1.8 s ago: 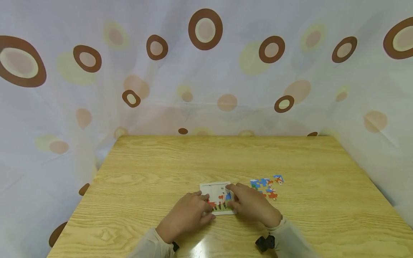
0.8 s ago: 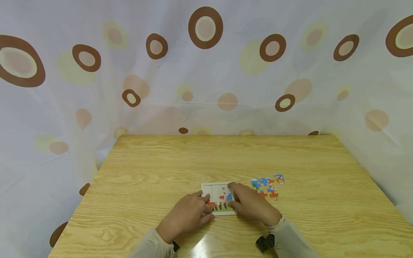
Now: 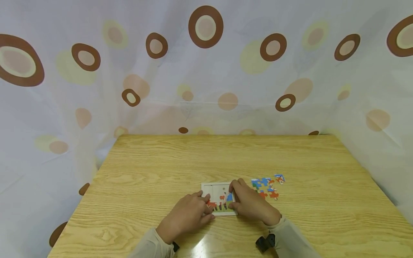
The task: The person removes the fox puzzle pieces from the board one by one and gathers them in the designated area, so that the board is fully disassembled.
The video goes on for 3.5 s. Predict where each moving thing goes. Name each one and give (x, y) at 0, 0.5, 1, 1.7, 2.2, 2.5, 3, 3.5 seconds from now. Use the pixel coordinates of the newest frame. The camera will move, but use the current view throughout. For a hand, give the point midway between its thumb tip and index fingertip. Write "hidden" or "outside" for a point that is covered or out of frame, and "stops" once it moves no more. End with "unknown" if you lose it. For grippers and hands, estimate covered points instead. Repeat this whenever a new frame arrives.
blue fox-tail puzzle piece: (228, 198) (227, 198) (230, 194) (274, 178) (288, 182) (287, 187) stops
right hand: (233, 196) (232, 194) (233, 195) (274, 177) (287, 184) stops

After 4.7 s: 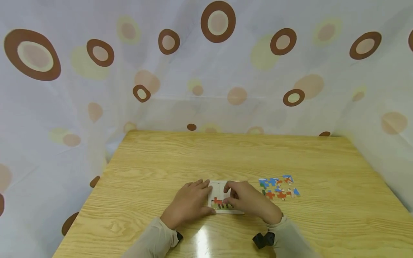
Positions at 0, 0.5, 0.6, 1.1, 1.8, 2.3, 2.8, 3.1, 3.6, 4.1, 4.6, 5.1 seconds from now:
orange and green puzzle piece: (216, 203) (216, 203) (216, 203) (216, 203) (215, 203) (230, 200) (263, 207) (270, 208) stops
right hand: (227, 194) (219, 199) (219, 198) (219, 199) (219, 198) (230, 200) (262, 203) (269, 203) (271, 206) (271, 207) (269, 203) (243, 195)

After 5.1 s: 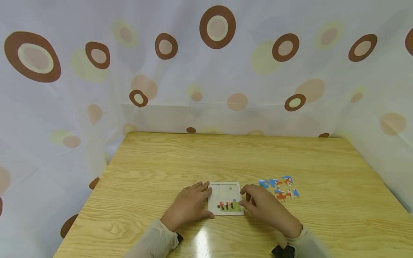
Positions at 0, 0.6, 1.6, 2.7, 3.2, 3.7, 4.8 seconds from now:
fox-legs puzzle piece: (225, 206) (225, 206) (224, 205) (232, 203) (249, 199) (279, 201) (282, 207)
right hand: (242, 196) (229, 198) (231, 203) (239, 198) (255, 193) (281, 196) (285, 203)

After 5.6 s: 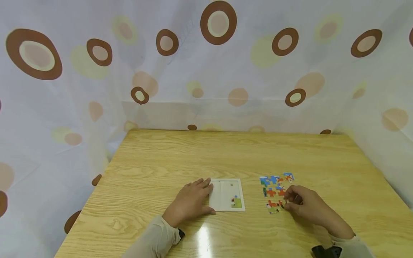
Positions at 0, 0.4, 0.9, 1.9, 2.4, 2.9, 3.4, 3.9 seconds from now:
green corner puzzle piece: (237, 203) (237, 203) (237, 203) (236, 202) (241, 199) (275, 198) (296, 199) (302, 205)
right hand: (284, 199) (262, 195) (243, 193) (241, 197) (246, 194) (276, 192) (296, 193) (303, 198)

